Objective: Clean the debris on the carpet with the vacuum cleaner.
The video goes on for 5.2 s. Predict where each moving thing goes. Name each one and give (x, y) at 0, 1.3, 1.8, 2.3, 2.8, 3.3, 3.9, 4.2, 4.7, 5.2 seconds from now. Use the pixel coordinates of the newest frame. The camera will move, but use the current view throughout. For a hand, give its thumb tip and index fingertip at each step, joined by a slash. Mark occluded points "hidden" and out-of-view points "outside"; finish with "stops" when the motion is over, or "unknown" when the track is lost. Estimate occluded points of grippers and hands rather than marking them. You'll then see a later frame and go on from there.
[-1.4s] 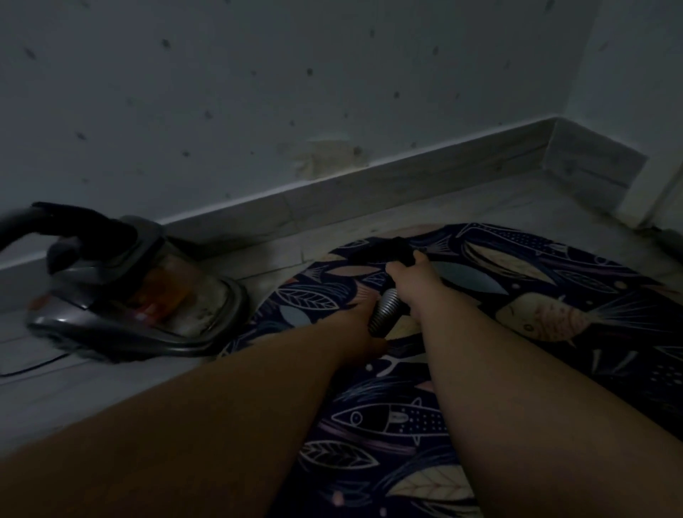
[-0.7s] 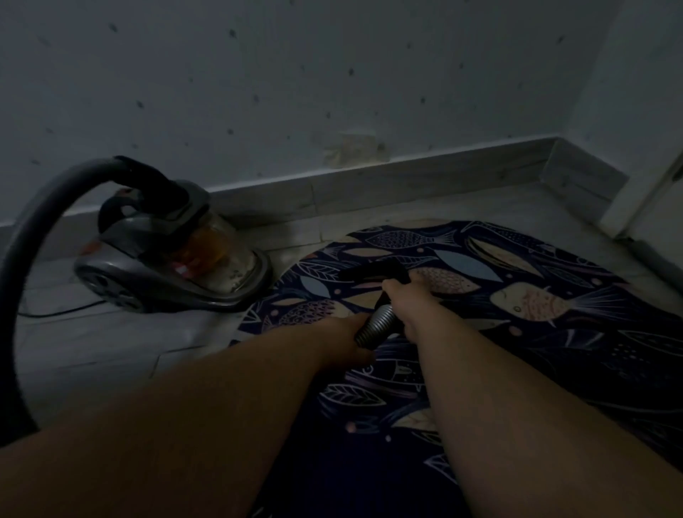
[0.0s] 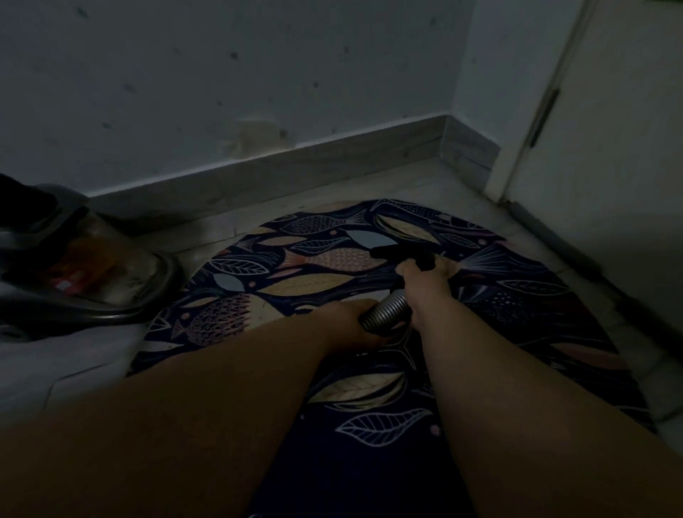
grey ribbed vacuum hose with black nozzle: (387, 310) (460, 293) (374, 288) (270, 309) (190, 355) (239, 370) (394, 361) (467, 369) (555, 387) (590, 407)
left hand: (387, 338)/(386, 297) (459, 314)/(448, 275) (368, 309)/(365, 273) (261, 334)/(257, 295) (172, 392)/(173, 340) (222, 414)/(223, 355) (394, 401)/(393, 341) (470, 410)/(465, 346) (557, 430)/(556, 363) (592, 449)/(583, 377)
right hand: (407, 265)/(439, 260) (486, 256)/(519, 256) (395, 250)/(422, 245) (285, 261)/(316, 252) (199, 303)/(235, 283) (247, 314)/(279, 293) (409, 304)/(440, 289) (489, 316)/(512, 319) (595, 343)/(631, 350) (640, 359)/outside

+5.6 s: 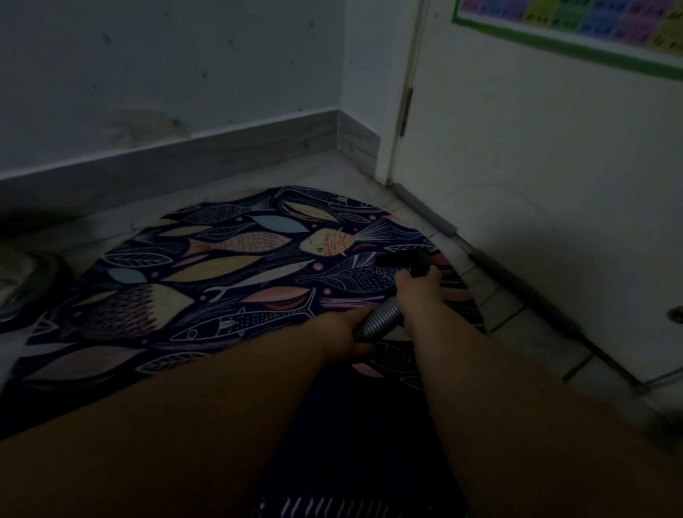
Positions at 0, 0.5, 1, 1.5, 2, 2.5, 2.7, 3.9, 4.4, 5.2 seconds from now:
grey ribbed vacuum hose with black nozzle: (380, 318) (273, 331) (140, 357) (45, 398) (65, 401) (176, 365) (224, 355) (437, 360) (464, 389) (283, 389)
left hand: (374, 345)/(377, 299) (266, 362)/(264, 311) (128, 394)/(119, 344) (23, 441)/(16, 384) (36, 450)/(35, 385) (156, 411)/(159, 348) (207, 397)/(208, 335) (432, 393)/(429, 337) (456, 424)/(458, 366) (270, 441)/(276, 371)
right hand: (403, 277)/(434, 269) (292, 281)/(324, 264) (151, 296)/(192, 273) (44, 332)/(92, 300) (68, 335)/(116, 306) (185, 304)/(226, 284) (225, 298)/(256, 284) (465, 307)/(495, 304) (501, 340)/(548, 335) (303, 326)/(343, 305)

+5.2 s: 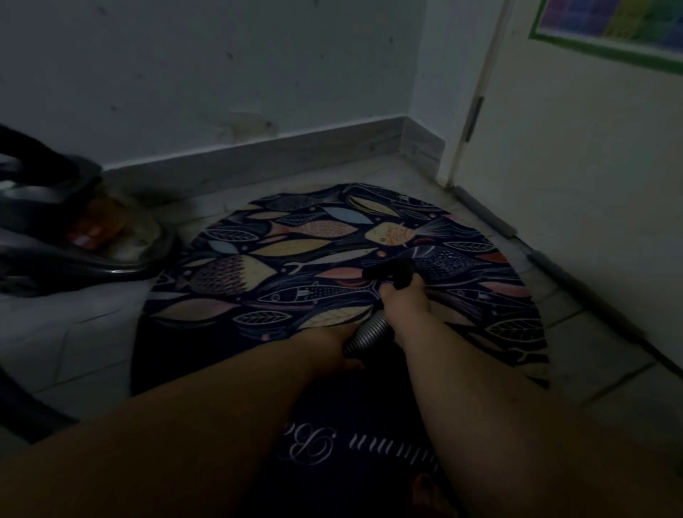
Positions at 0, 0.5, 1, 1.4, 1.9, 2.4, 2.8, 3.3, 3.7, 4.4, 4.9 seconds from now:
grey ribbed vacuum hose with black nozzle: (369, 331) (257, 350) (161, 379) (111, 414) (133, 419) (173, 401) (249, 388) (356, 392) (430, 397) (513, 428) (481, 452)
left hand: (366, 360)/(367, 315) (248, 389)/(238, 327) (134, 424)/(146, 365) (57, 489)/(87, 424) (101, 482)/(108, 446) (143, 450)/(155, 408) (224, 438)/(244, 369) (338, 446)/(339, 397) (419, 440)/(408, 401) (496, 471)/(485, 427) (458, 496)/(451, 454)
right hand: (387, 286)/(417, 276) (266, 297)/(299, 277) (162, 320)/(207, 297) (117, 339)/(180, 305) (126, 353)/(189, 318) (182, 341)/(230, 315) (260, 329)/(304, 310) (372, 332)/(411, 318) (457, 344)/(499, 338) (557, 380)/(601, 384) (515, 396)/(567, 391)

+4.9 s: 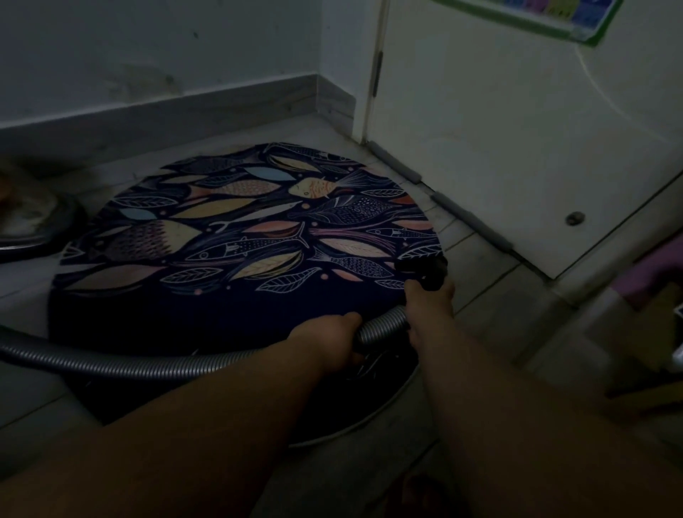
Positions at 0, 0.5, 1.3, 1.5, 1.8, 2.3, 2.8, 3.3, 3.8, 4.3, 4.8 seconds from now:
grey ribbed vacuum hose with black nozzle: (383, 326) (294, 333) (155, 375) (121, 392) (104, 405) (184, 388) (278, 369) (359, 368) (397, 386) (336, 411) (199, 439)
left hand: (364, 354)/(360, 331) (274, 368)/(268, 344) (134, 429)/(128, 393) (95, 450)/(89, 414) (73, 479)/(69, 442) (162, 444)/(162, 399) (257, 420)/(258, 381) (338, 414)/(335, 377) (378, 424)/(374, 382) (312, 467)/(310, 423) outside/(165, 463)
right hand: (405, 282)/(443, 275) (316, 282)/(354, 270) (161, 310)/(208, 280) (119, 325)/(170, 290) (95, 342)/(149, 304) (189, 321)/(228, 294) (292, 309)/(326, 287) (379, 315)/(413, 299) (426, 339)/(466, 322) (365, 351)/(406, 330) (216, 359)/(275, 328)

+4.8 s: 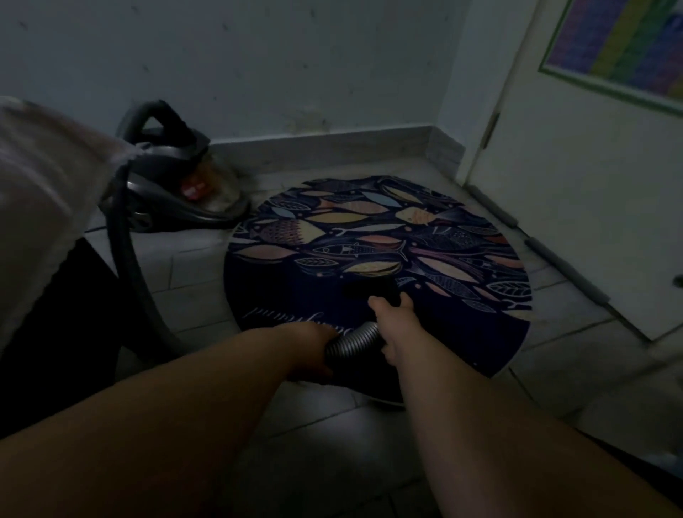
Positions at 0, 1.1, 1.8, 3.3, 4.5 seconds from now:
grey ribbed vacuum hose with black nozzle: (354, 341) (315, 307) (402, 323) (491, 385) (313, 396)
left hand: (336, 373)/(338, 345) (304, 339)/(307, 330) (391, 339)/(384, 332) (466, 390)/(459, 377) (285, 425)/(291, 400)
right hand: (370, 297)/(401, 294) (319, 262)/(342, 260) (407, 277)/(431, 279) (511, 336)/(535, 338) (348, 333)/(399, 339)

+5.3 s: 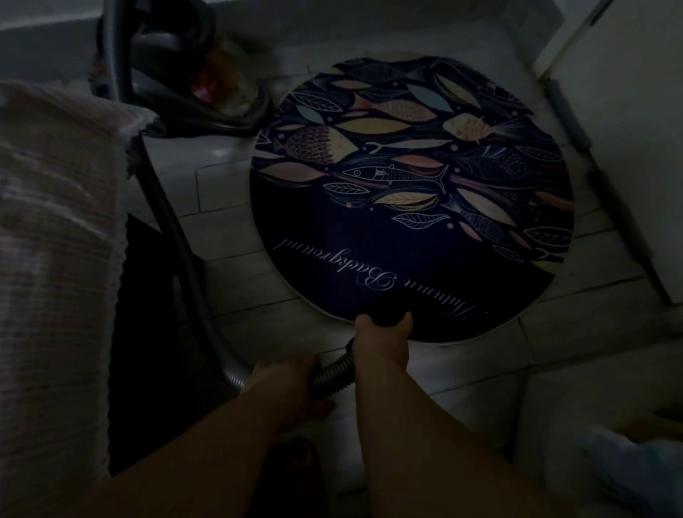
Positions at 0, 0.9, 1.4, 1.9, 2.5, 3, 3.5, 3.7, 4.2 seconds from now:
grey ribbed vacuum hose with black nozzle: (333, 374) (346, 373) (335, 343) (355, 334) (469, 357) (409, 355) (392, 310) (393, 269) (469, 190)
left hand: (332, 396)/(322, 365) (339, 393)/(336, 370) (332, 362)/(324, 349) (352, 353)/(342, 344) (470, 374)/(454, 353) (405, 377)/(391, 360) (390, 337)/(375, 319) (395, 293)/(383, 280) (475, 203)/(457, 198)
right hand: (364, 320)/(413, 316) (384, 321)/(436, 325) (356, 291)/(398, 283) (366, 285)/(397, 276) (491, 313)/(519, 316) (429, 312)/(464, 313) (414, 253)/(460, 253) (420, 213)/(462, 213) (494, 144)/(524, 154)

